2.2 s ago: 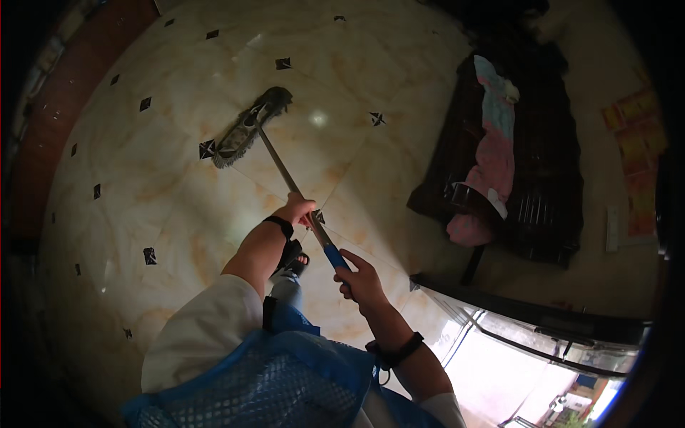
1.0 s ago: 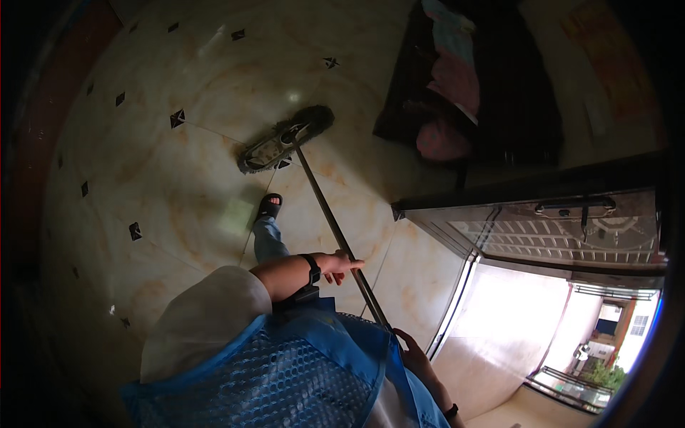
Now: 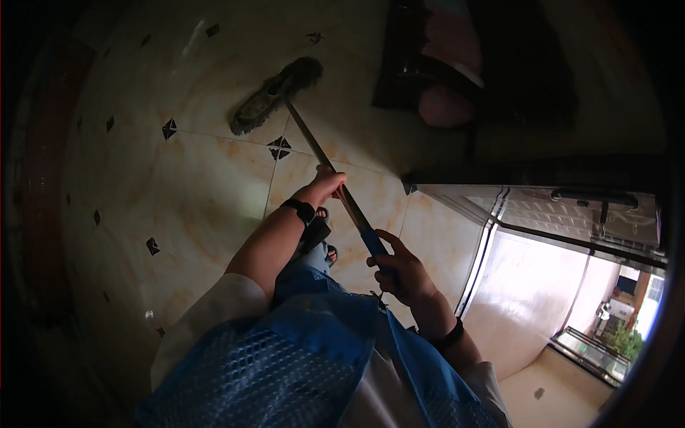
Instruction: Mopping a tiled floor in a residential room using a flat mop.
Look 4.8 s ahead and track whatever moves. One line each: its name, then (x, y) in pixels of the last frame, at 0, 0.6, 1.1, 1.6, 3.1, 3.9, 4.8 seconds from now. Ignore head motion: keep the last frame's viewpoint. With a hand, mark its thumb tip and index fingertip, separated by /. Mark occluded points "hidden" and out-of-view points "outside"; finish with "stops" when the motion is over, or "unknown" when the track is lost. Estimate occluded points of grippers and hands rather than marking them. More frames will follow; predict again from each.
flat mop with metal pole and blue grip: (311, 140) (330, 124) (384, 193) (408, 240) (427, 227) (431, 273) (382, 217)
left hand: (346, 178)/(341, 177) (360, 164)/(349, 163) (406, 228)/(393, 227) (433, 279)/(413, 271) (436, 252)/(422, 245) (442, 298)/(439, 295) (392, 240)/(390, 238)
right hand: (379, 262)/(377, 234) (406, 227)/(401, 210) (451, 302)/(446, 285) (479, 350)/(473, 339) (477, 338)/(472, 326) (480, 374)/(475, 363) (447, 326)/(443, 310)

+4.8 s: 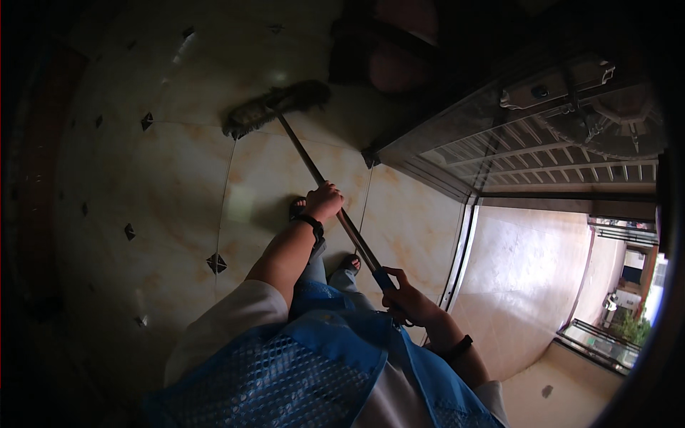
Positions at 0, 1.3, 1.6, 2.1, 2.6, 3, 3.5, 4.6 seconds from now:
flat mop with metal pole and blue grip: (309, 164) (318, 204) (340, 225) (357, 239) (319, 208) (280, 166) (248, 116) (380, 261)
left hand: (337, 201)/(336, 201) (368, 250)/(364, 250) (403, 279)/(396, 278) (426, 289)/(414, 294) (373, 253)/(366, 256) (324, 204)/(321, 202) (279, 148)/(280, 144) (433, 309)/(419, 314)
right hand: (388, 292)/(385, 273) (423, 336)/(422, 315) (454, 361)/(452, 341) (469, 369)/(472, 347) (421, 339)/(424, 311) (375, 290)/(375, 259) (318, 204)/(321, 188) (472, 387)/(471, 370)

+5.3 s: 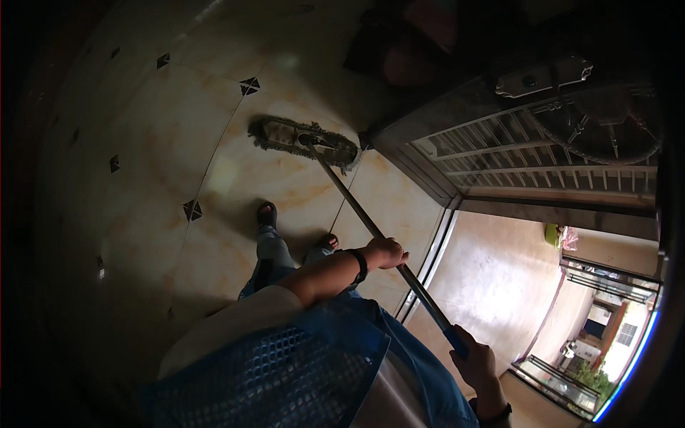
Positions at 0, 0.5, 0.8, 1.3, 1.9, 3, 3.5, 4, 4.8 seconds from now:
flat mop with metal pole and blue grip: (354, 203) (264, 147) (213, 136) (210, 156) (266, 210) (238, 189) (178, 139) (156, 147) (203, 228)
left hand: (404, 259)/(394, 263) (305, 184)/(305, 183) (247, 159)/(247, 159) (259, 185)/(257, 184) (330, 261)/(328, 257) (294, 236)/(293, 234) (225, 170)/(224, 170) (200, 171)/(199, 173) (256, 250)/(254, 248)
right hand: (451, 355)/(459, 329) (364, 267)/(364, 234) (292, 222)/(286, 190) (316, 251)/(305, 217) (398, 337)/(392, 311) (357, 313)/(347, 284) (260, 227)/(248, 194) (219, 226)/(209, 195) (310, 335)/(306, 311)

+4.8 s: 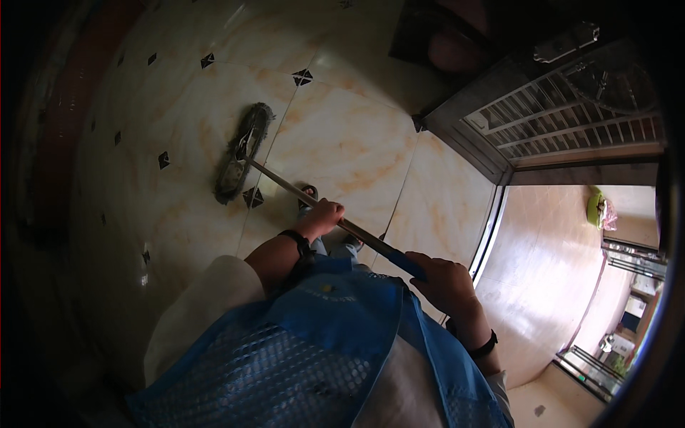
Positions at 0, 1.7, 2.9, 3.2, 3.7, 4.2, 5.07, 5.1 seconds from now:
flat mop with metal pole and blue grip: (291, 188) (318, 149) (390, 154) (354, 147) (262, 155) (234, 180) (356, 207) (363, 206)
left hand: (339, 217)/(336, 215) (338, 166)/(337, 170) (400, 172)/(396, 172) (391, 168)/(389, 168) (300, 175)/(299, 176) (250, 189)/(249, 191) (386, 215)/(382, 214) (392, 215)/(388, 214)
right hand: (416, 279)/(411, 254) (516, 210)/(509, 227) (589, 263)/(581, 272) (606, 224)/(592, 232) (470, 186)/(454, 203) (313, 209)/(316, 211) (552, 300)/(553, 294) (556, 305)/(557, 300)

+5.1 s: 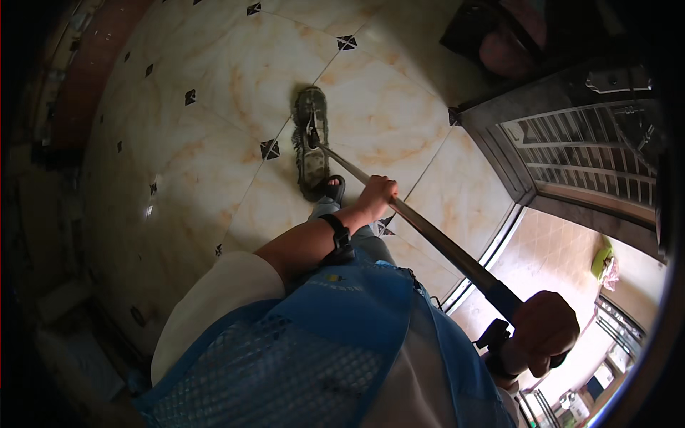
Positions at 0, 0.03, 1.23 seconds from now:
flat mop with metal pole and blue grip: (362, 177) (370, 178) (218, 123)
left hand: (396, 197)/(392, 195) (401, 199)/(397, 197) (273, 150)/(273, 152)
right hand: (535, 352)/(538, 346) (536, 359)/(539, 353) (334, 231)/(315, 249)

